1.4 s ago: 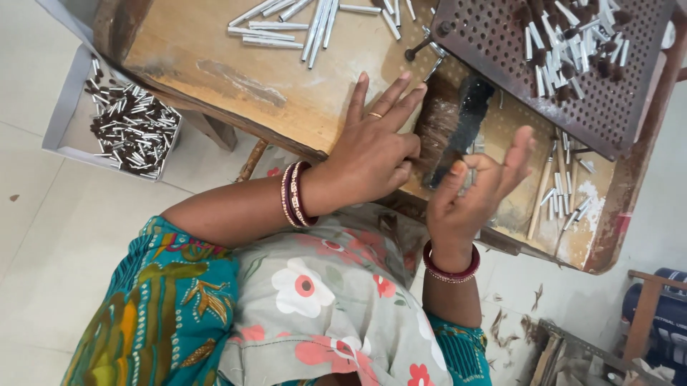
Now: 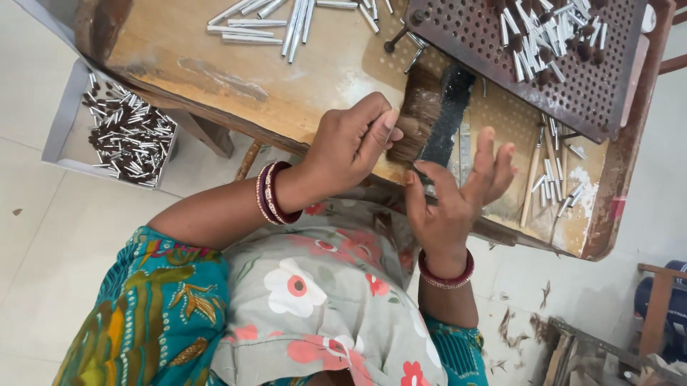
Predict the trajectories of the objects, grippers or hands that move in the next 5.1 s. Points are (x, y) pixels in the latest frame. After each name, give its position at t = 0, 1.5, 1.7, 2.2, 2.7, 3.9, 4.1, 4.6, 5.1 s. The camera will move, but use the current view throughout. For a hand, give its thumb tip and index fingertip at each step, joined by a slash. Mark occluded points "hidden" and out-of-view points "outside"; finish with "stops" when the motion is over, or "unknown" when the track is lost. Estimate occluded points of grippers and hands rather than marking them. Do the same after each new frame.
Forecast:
small brass tube mould: hidden (486, 176) (486, 176) (486, 176) (486, 176) (486, 176) (500, 170) (513, 169) (507, 165)
tuft of brown bristles: (406, 127) (432, 182) (429, 189) (442, 184) (501, 205) (500, 171) (501, 168) (511, 165) (505, 161)
left hand: (392, 113)/(383, 125) (424, 182)/(420, 176) (427, 184)/(414, 186) (431, 175)/(430, 183) (445, 214)/(436, 210) (473, 174)/(506, 118) (434, 141)/(417, 135) (417, 118)/(401, 117) (410, 123)/(395, 126)
right hand: (414, 171)/(420, 170) (423, 190)/(438, 178) (429, 190)/(440, 184) (437, 211)/(460, 197) (506, 213)/(502, 208) (481, 191)/(537, 160) (480, 168)/(497, 161) (490, 164)/(508, 165) (485, 164)/(496, 163)

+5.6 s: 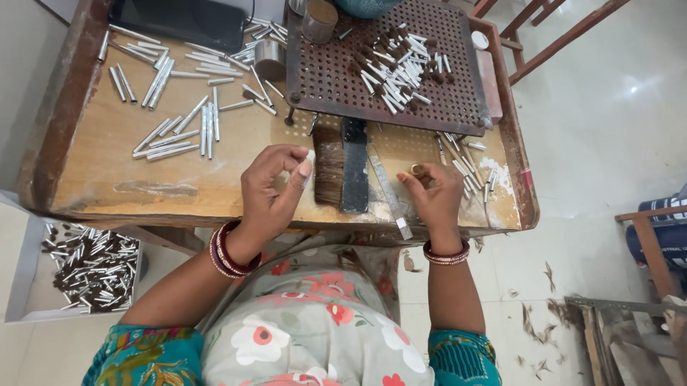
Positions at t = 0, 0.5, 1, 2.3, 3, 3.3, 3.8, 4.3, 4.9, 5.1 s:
small brass tube mould: (419, 172) (421, 170) (412, 167) (393, 172) (401, 164) (404, 161) (408, 157) (412, 153) stops
tuft of brown bristles: (419, 169) (422, 168) hidden (392, 207) hidden hidden hidden hidden hidden hidden
left hand: (307, 165)/(301, 175) (307, 168)/(301, 166) (303, 170)/(293, 164) (390, 208)/(385, 212) (414, 167)/(423, 136) (415, 170)/(424, 135) (352, 166)/(333, 169) (300, 136)/(294, 147) (295, 144)/(290, 158) (295, 143)/(289, 151)
right hand: (400, 173)/(412, 172) (401, 171)/(413, 172) (401, 172)/(412, 167) (397, 221)/(404, 205) (421, 164)/(422, 168) (408, 177)/(423, 158) (399, 162)/(411, 152) (402, 156)/(411, 151) stops

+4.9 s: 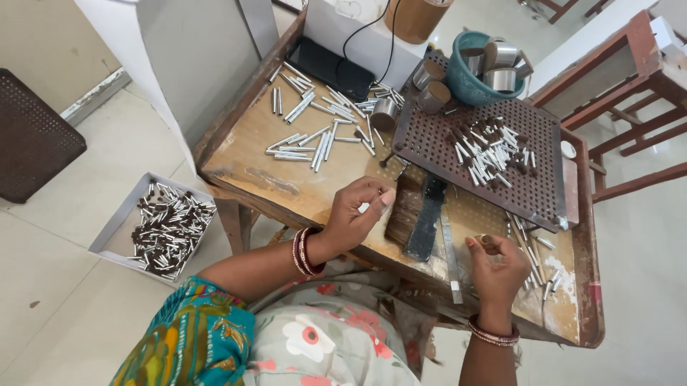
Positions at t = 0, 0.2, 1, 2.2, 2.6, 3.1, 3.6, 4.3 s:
small brass tube mould: (484, 241) (486, 240) (482, 243) (490, 243) (486, 244) (473, 246) (464, 242) (464, 242)
tuft of brown bristles: hidden hidden hidden hidden hidden hidden (486, 255) (451, 270)
left hand: (389, 200)/(380, 210) (390, 199)/(381, 204) (388, 201)/(381, 195) (390, 207)/(385, 203) (389, 211)/(385, 206) (389, 216)/(384, 211) (415, 239)/(415, 225) (449, 270)/(445, 270)
right hand: (471, 240)/(483, 240) (470, 239)/(483, 240) (465, 242)/(476, 242) (470, 242)/(480, 242) (468, 244)/(477, 244) (475, 244)/(483, 242) (495, 255)/(492, 257) (461, 287)/(461, 275)

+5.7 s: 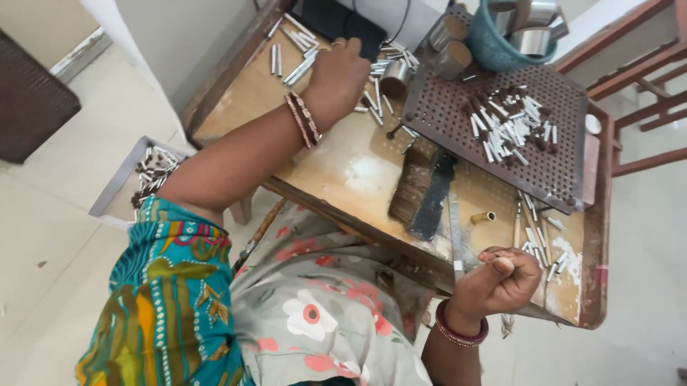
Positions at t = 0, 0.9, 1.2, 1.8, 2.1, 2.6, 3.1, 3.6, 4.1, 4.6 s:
silver metal ferrule: hidden (438, 274) (443, 252) (439, 256) (434, 257) (436, 255) (433, 256) (405, 178) (417, 189) (422, 200)
thin wooden-handled tool: (517, 227) (517, 227) (517, 227) (517, 227) (517, 227) (517, 227) (517, 227) (511, 225) (467, 267) (439, 252)
left hand: (353, 85)/(355, 81) (431, 272)/(435, 268) (425, 251)/(436, 240) (426, 256)/(434, 244) (424, 257)/(432, 247) (429, 257)/(436, 247) (431, 260)/(435, 253) (409, 187)/(404, 188) (414, 188)/(415, 191) (422, 207)/(419, 208)
right hand: (505, 264)/(506, 259) (467, 258)/(464, 255) (469, 266)/(461, 260) (453, 265)/(459, 262) (430, 269)/(450, 254) (429, 301)/(469, 251) (436, 274)/(451, 252) (506, 235)/(517, 238) (472, 275)/(481, 275) (443, 261)/(452, 258)

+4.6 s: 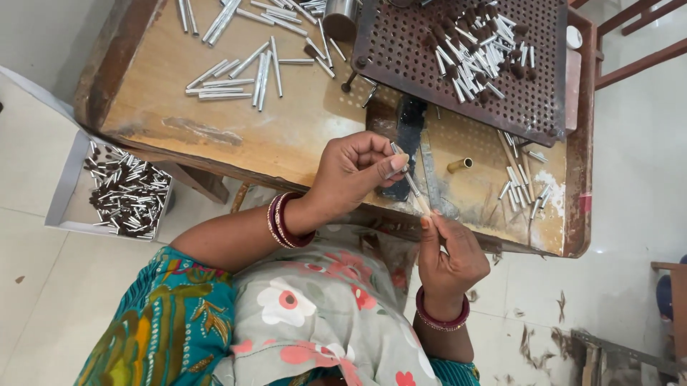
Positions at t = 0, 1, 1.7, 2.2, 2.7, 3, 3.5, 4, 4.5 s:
tuft of brown bristles: hidden hidden hidden (442, 217) (437, 237) (439, 235) (421, 196) hidden hidden
silver metal ferrule: (398, 153) (419, 219) (425, 227) (436, 232) (440, 250) (441, 247) (420, 209) hidden hidden
thin wooden-handled tool: (423, 206) (491, 172) stops
left hand: (398, 161)/(396, 162) (416, 206)/(413, 205) (419, 209)/(421, 205) (429, 237)/(428, 237) (395, 264)/(408, 235) (398, 260)/(408, 232) (418, 212)/(414, 209) (378, 184)/(388, 130) (376, 154)/(362, 108)
right hand: (428, 216)/(437, 212) (417, 233)/(423, 221) (419, 240)/(424, 226) (427, 252)/(443, 248) (444, 258)/(445, 253) (447, 256)/(446, 249) (409, 236)/(414, 224) (482, 106)/(496, 90) (387, 182)/(397, 174)

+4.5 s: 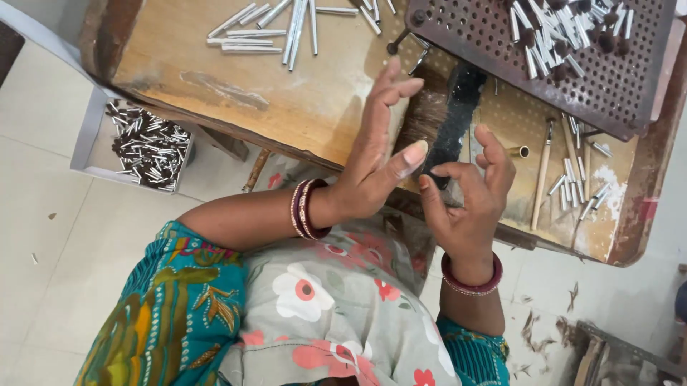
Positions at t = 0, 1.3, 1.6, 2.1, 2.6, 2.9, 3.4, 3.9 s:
small brass tube mould: (517, 152) (517, 152) (517, 152) hidden hidden hidden (524, 172) (525, 181)
tuft of brown bristles: hidden (467, 187) (467, 203) (489, 191) (509, 180) (521, 173) (524, 171) (524, 179)
left hand: (420, 148)/(411, 89) (462, 191)/(446, 190) (464, 204)/(453, 203) (519, 173)/(560, 128) (509, 175)/(550, 148) (510, 181)/(589, 119) (449, 139)/(431, 140) (419, 115)/(407, 113)
right hand: (424, 175)/(437, 169) (463, 197)/(475, 194) (475, 215)/(473, 204) (542, 164)/(535, 164) (520, 175)/(522, 175) (482, 209)/(542, 165) (502, 171)/(519, 164) (495, 172)/(516, 173)

